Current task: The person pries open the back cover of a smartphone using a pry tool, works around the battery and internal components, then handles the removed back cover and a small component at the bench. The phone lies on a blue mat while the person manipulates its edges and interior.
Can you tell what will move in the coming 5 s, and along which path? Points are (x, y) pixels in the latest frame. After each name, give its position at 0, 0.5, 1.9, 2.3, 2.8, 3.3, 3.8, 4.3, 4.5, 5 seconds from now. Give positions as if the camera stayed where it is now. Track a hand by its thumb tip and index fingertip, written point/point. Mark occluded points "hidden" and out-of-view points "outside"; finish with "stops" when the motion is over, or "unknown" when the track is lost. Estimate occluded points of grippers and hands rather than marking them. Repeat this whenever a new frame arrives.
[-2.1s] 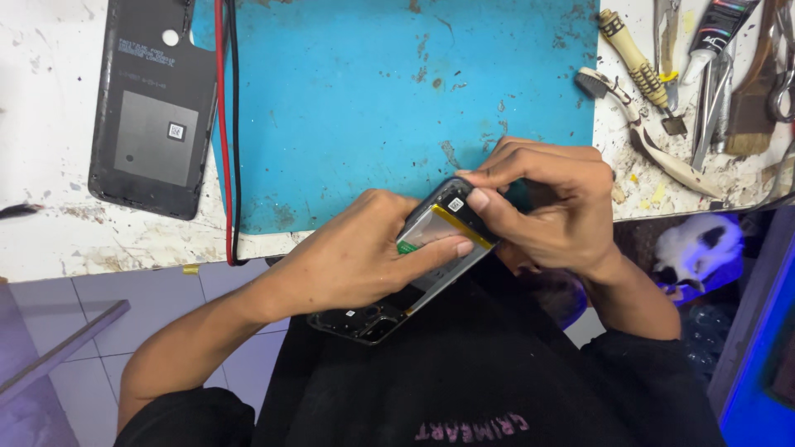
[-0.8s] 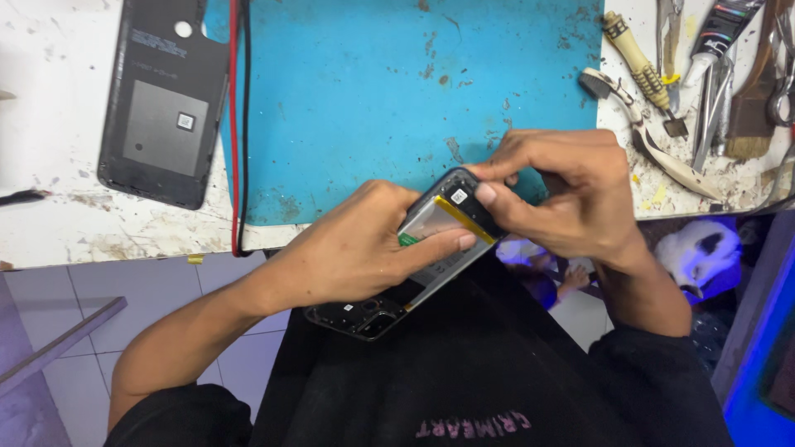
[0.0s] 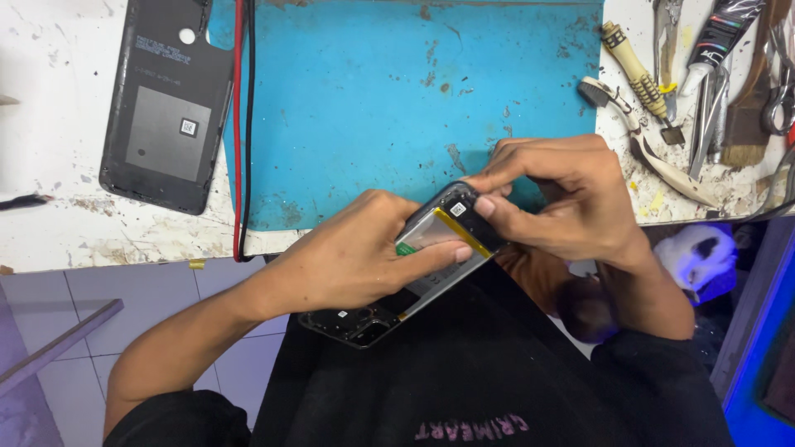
smartphone with exposed battery: (404, 267) (416, 272) (402, 265) (395, 261) (396, 258) (399, 254) (400, 252) (391, 245) (405, 249) (388, 241)
left hand: (468, 252)/(443, 256) (476, 255)/(433, 268) (458, 250)/(447, 248) (452, 249)/(432, 259) (444, 247)/(432, 250) (442, 243)/(429, 246) (445, 240)/(432, 243) (440, 229)/(444, 223) (444, 240)/(445, 232) (422, 226)/(434, 206)
right hand: (480, 197)/(479, 185) (468, 156)/(484, 184) (458, 184)/(460, 168) (477, 200)/(460, 174) (494, 218)/(474, 184) (471, 191)/(459, 162) (462, 192)/(460, 167) (480, 191)/(470, 148) (483, 190)/(479, 145) (482, 190)/(486, 174)

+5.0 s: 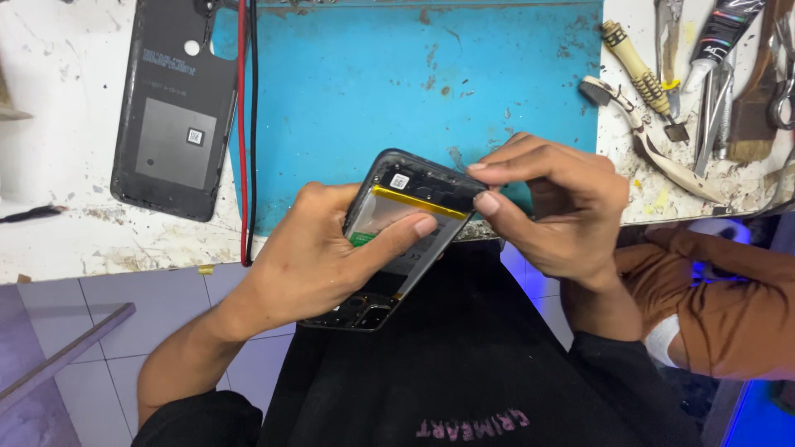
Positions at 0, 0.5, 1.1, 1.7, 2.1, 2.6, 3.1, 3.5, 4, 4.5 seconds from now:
smartphone with exposed battery: (393, 243) (398, 255) (402, 263) (407, 255) (409, 251) (401, 268) (403, 263) (408, 269) (441, 288) (412, 150)
left hand: (426, 228)/(438, 208) (432, 236)/(444, 225) (435, 242)/(450, 237) (431, 229)/(438, 204) (431, 229)/(434, 206) (433, 249)/(445, 237) (434, 242)/(446, 231) (448, 251)/(458, 232) (480, 273)/(474, 263) (287, 169)/(384, 118)
right hand: (485, 191)/(489, 174) (494, 192)/(491, 179) (504, 183)/(491, 185) (495, 174)/(500, 173) (479, 179)/(503, 185) (615, 171)/(576, 194) (494, 186)/(491, 184) (482, 202)/(498, 204) (484, 137)/(474, 140) (486, 189)/(504, 90)

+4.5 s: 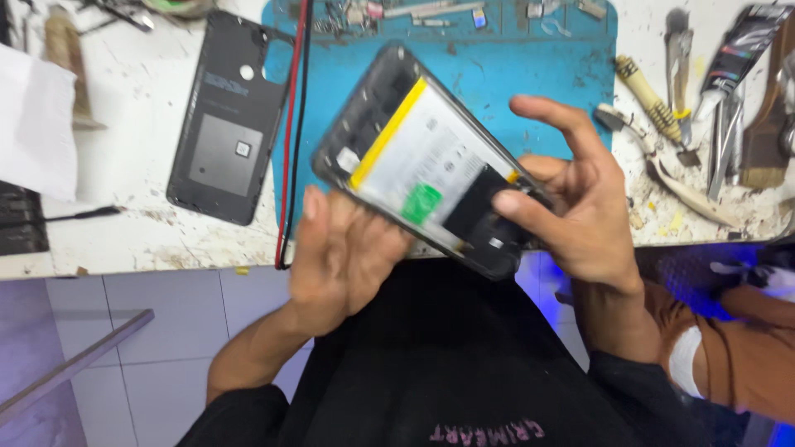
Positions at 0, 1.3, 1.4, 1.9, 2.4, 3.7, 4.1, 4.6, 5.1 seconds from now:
smartphone with exposed battery: (435, 168) (445, 160) (430, 158) (401, 161) (411, 168) (557, 153) (508, 147) (491, 149) (492, 148)
black phone back cover: (229, 119) (229, 119) (229, 119) (229, 119) (229, 119) (229, 119) (229, 119) (233, 124) (140, 124)
left hand: (323, 180)/(412, 137) (443, 233)/(455, 194) (432, 225)/(443, 186) (417, 230)/(420, 201) (432, 227)/(424, 213) (507, 235)/(491, 161) (280, 188)/(251, 149) (242, 175)/(147, 119) (162, 182)/(102, 160)
right hand: (504, 207)/(523, 116) (503, 187)/(556, 68) (499, 226)/(525, 96) (488, 201)/(499, 138) (472, 161)/(489, 158) (470, 244)/(560, 113) (510, 214)/(579, 66) (509, 212)/(514, 85) (542, 161)/(568, 90)

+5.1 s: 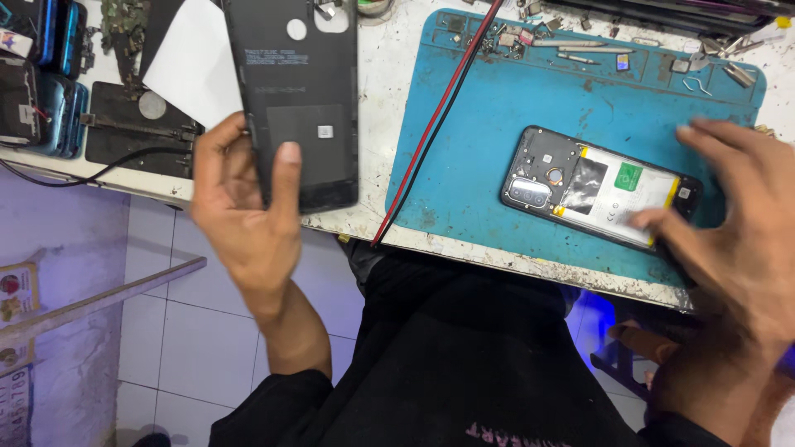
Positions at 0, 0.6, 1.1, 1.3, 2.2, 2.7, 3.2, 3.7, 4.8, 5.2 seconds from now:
black phone back cover: (296, 93) (465, 164) (459, 168) (451, 139) (478, 183) (511, 177) (553, 200) (576, 215) (514, 199) (529, 206)
left hand: (296, 146)/(257, 116) (500, 230)/(496, 216) (500, 225)/(493, 212) (498, 206)/(491, 199) (523, 230)/(510, 218) (534, 225)/(529, 214) (562, 241)/(556, 233) (570, 264)/(569, 249) (554, 221)/(545, 214) (565, 226)/(557, 217)
right hand: (639, 211)/(689, 148) (530, 213)/(538, 212) (528, 198)/(536, 212) (532, 207)/(539, 203) (550, 205)/(557, 208) (570, 216)/(571, 219) (570, 241)/(591, 253) (654, 294)/(668, 278) (569, 229)/(576, 236) (580, 230)/(584, 240)

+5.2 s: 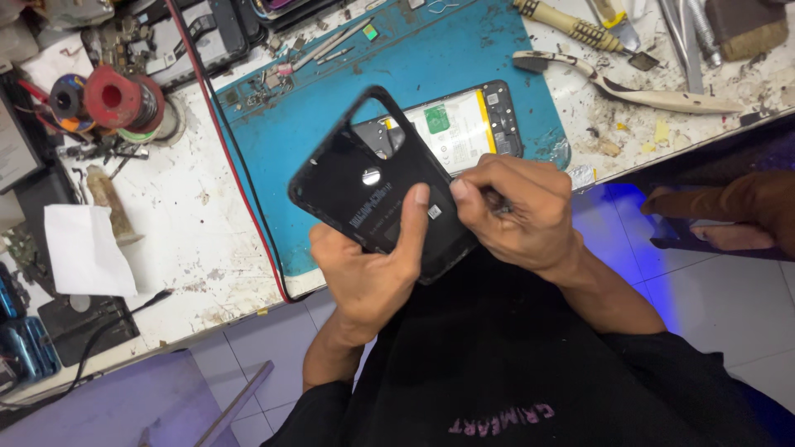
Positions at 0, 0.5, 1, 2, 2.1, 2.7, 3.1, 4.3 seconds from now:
black phone back cover: (383, 194) (404, 185) (410, 194) (349, 229) (362, 229) (416, 200) (423, 197) (444, 207)
left hand: (422, 190)/(412, 187) (442, 185)/(434, 182) (442, 190)/(432, 181) (391, 230)/(375, 218) (399, 224)/(382, 213) (448, 198)/(439, 189) (459, 202)/(447, 193) (471, 212)/(464, 200)
right hand: (453, 178)/(464, 183) (466, 163)/(475, 164) (463, 173)/(475, 177) (426, 223)/(425, 202) (426, 210)/(431, 198) (460, 170)/(473, 172) (475, 165)/(484, 165) (486, 173)/(492, 175)

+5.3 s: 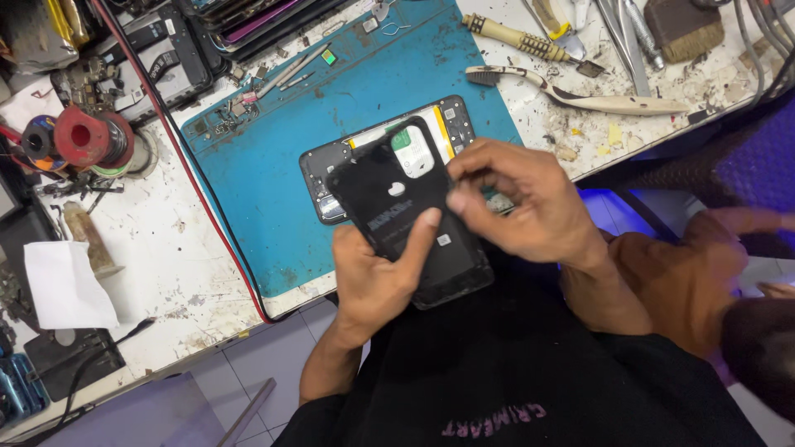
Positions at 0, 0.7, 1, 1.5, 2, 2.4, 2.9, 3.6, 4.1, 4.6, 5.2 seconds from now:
black phone back cover: (410, 215) (410, 227) (411, 240) (439, 258) (425, 268) (412, 262) (404, 267) (399, 274) (401, 275) (391, 283) (379, 275)
left hand: (443, 217)/(444, 214) (431, 229)/(423, 240) (430, 244)/(431, 243) (457, 265)/(450, 263) (423, 239)/(421, 226) (407, 235)/(408, 219) (414, 242)/(415, 219) (402, 242)/(403, 226) (401, 243)/(402, 235) (392, 244)/(395, 236) (381, 241)/(384, 216)
right hand: (458, 190)/(459, 182) (450, 198)/(459, 194) (511, 160)/(512, 174) (448, 206)/(450, 184) (445, 205)/(438, 189) (450, 194)/(445, 174) (421, 234)/(432, 208) (421, 235)/(418, 214) (405, 227)/(408, 206) (404, 225)/(402, 205) (388, 221)/(405, 200)

